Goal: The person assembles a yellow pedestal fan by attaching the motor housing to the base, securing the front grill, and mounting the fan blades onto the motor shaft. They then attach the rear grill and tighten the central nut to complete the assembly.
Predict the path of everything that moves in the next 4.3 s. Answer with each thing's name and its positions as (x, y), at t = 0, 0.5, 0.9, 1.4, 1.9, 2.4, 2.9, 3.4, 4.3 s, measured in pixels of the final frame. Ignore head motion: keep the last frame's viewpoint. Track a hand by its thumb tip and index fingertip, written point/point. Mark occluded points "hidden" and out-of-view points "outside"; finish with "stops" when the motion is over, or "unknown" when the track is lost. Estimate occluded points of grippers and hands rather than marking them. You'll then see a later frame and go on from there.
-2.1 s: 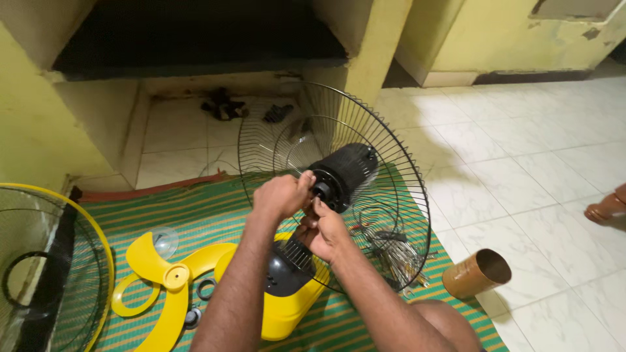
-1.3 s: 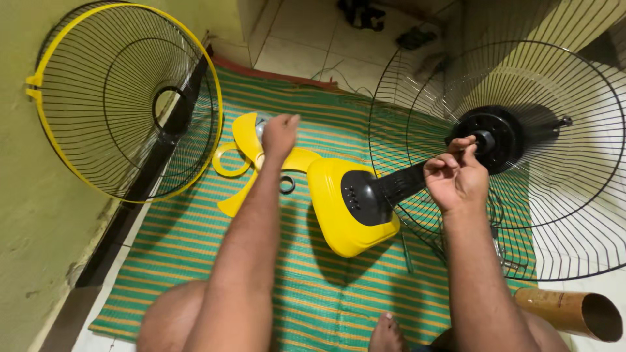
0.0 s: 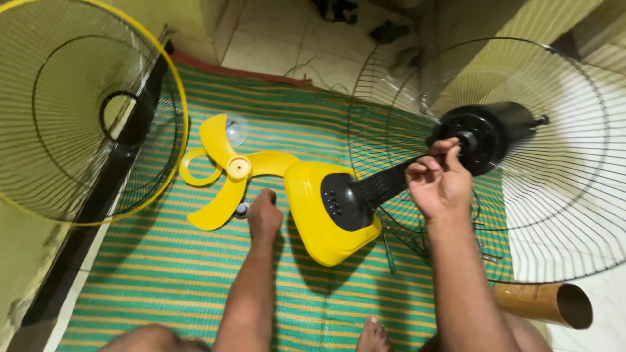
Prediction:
fan body with black motor and yellow base: (393, 182) (390, 197) (395, 200) (404, 193) (405, 191) (419, 191) (423, 195) (416, 191) (416, 188)
black wire fan grill: (484, 156) (494, 149) (481, 144) (476, 144) (474, 141) (488, 142) (492, 147) (484, 145) (460, 129)
black plastic ring nut: (268, 198) (327, 137) (414, 147) (431, 144) (426, 148) (433, 146) (440, 150) stops
left hand: (272, 205)/(272, 196) (316, 148)/(313, 130) (410, 151)/(416, 128) (446, 154)/(454, 119) (446, 153)/(441, 147) (446, 150)/(439, 144) (453, 154)/(443, 150) (456, 153)/(445, 151) (453, 161)/(445, 152)
right hand: (460, 143)/(456, 141) (454, 148)/(447, 144) (450, 148)/(444, 141) (446, 150)/(437, 139) (446, 149)/(436, 139) (463, 159)/(430, 138) (480, 161)/(440, 141) (475, 160)/(433, 143) (475, 157)/(437, 146)

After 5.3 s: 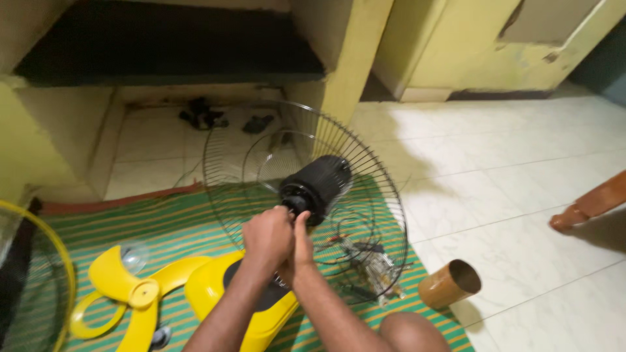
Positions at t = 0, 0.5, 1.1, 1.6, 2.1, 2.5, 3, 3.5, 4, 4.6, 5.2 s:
black wire fan grill: (304, 198) (304, 199) (300, 200) (305, 197) (305, 201) (306, 202) (301, 208) (303, 204) (298, 205) stops
left hand: (291, 214)/(282, 221) (292, 216)/(284, 222) (287, 215)/(278, 222) (291, 214)/(281, 220) (293, 213)/(283, 222) (288, 214)/(280, 220) (284, 227)/(275, 226) (297, 217)/(271, 203) (296, 217)/(280, 212) (295, 217)/(277, 205) (296, 222)/(277, 212)
right hand: (306, 214)/(276, 213) (307, 212)/(278, 216) (306, 210)/(269, 213) (305, 207)/(275, 212) (306, 209)/(280, 215) (294, 214)/(274, 205) (288, 214)/(276, 219) (286, 214)/(279, 214) (281, 216)/(276, 214) (279, 216)/(274, 215) (276, 221)/(270, 218)

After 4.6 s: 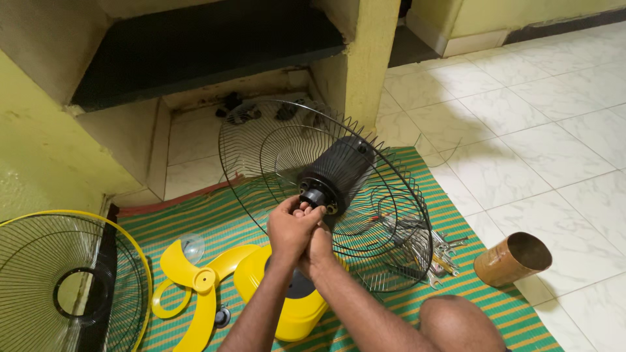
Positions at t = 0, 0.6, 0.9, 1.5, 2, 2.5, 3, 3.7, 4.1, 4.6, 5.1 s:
left hand: (321, 209)/(304, 198) (323, 214)/(304, 205) (317, 208)/(302, 203) (309, 197)/(307, 213) (316, 210)/(301, 197) (317, 206)/(304, 210) (318, 205)/(308, 203) (326, 213)/(305, 190) (325, 208)/(301, 191) stops

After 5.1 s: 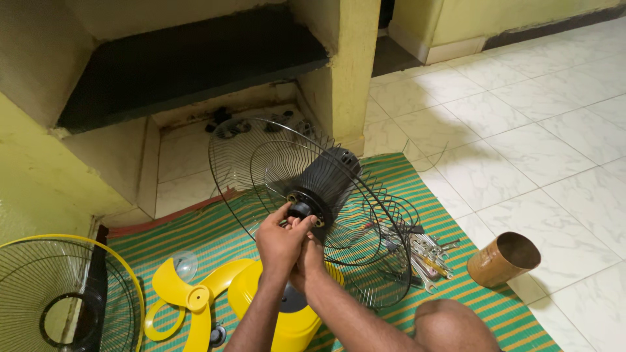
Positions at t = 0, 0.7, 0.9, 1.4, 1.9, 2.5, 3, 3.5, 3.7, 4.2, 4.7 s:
left hand: (313, 220)/(288, 202) (316, 227)/(288, 205) (313, 219)/(287, 207) (315, 220)/(282, 199) (303, 210)/(278, 206) (311, 214)/(281, 203) (312, 219)/(280, 206) (309, 211)/(289, 210) (305, 208)/(290, 213) (300, 206)/(293, 209) (305, 209)/(288, 210)

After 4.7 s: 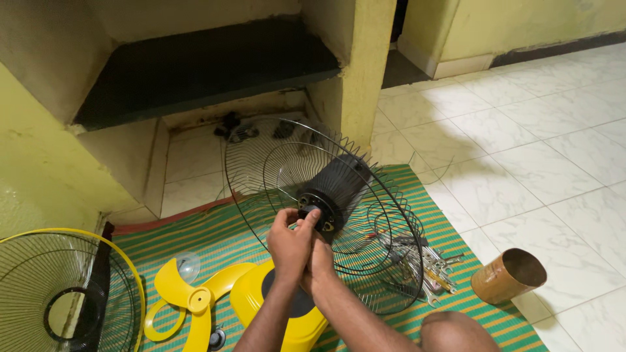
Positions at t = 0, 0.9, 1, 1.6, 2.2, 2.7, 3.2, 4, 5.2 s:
black wire fan grill: (323, 212) (321, 214) (321, 214) (325, 210) (317, 213) (322, 216) (318, 218) (318, 214) (310, 235)
black plastic ring nut: (308, 214) (307, 217) (307, 216) (312, 212) (307, 215) (311, 217) (308, 218) (309, 215) (299, 238)
left hand: (316, 214)/(298, 214) (327, 226)/(297, 218) (326, 228)/(298, 215) (323, 223)/(302, 204) (323, 228)/(297, 203) (324, 221)/(300, 228) (327, 227)/(302, 224) (316, 218)/(304, 236) (251, 194)/(209, 166)
right hand: (307, 225)/(299, 225) (308, 224)/(295, 225) (307, 226)/(292, 226) (309, 225)/(297, 223) (306, 232)/(291, 226) (306, 227)/(298, 226) (305, 231)/(295, 229) (303, 226)/(294, 227) (293, 247)/(282, 244)

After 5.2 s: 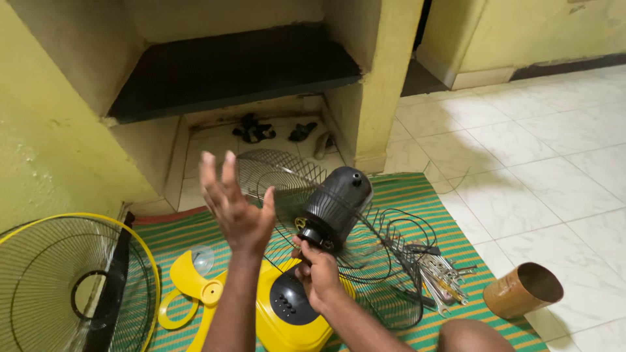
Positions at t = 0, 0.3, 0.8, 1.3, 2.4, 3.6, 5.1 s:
fan body with black motor and yellow base: (308, 264) (307, 273) (339, 273) (353, 279) (383, 304) (403, 279) (392, 287)
black wire fan grill: (323, 235) (320, 240) (346, 204) (324, 204) (311, 270) (310, 275) (319, 279)
black plastic ring nut: (312, 237) (314, 246) (338, 221) (335, 212) (317, 267) (318, 273) (318, 273)
left hand: (270, 190)/(232, 160) (240, 175)/(233, 162) (237, 168)/(232, 165) (229, 200)/(218, 182) (235, 308)/(238, 301) (319, 303)/(302, 261) (280, 262)/(272, 243)
right hand: (306, 244)/(295, 241) (311, 252)/(300, 254) (341, 226)/(336, 235) (338, 213)/(342, 224) (326, 267)/(328, 261) (336, 291)/(331, 260) (325, 296)/(325, 257)

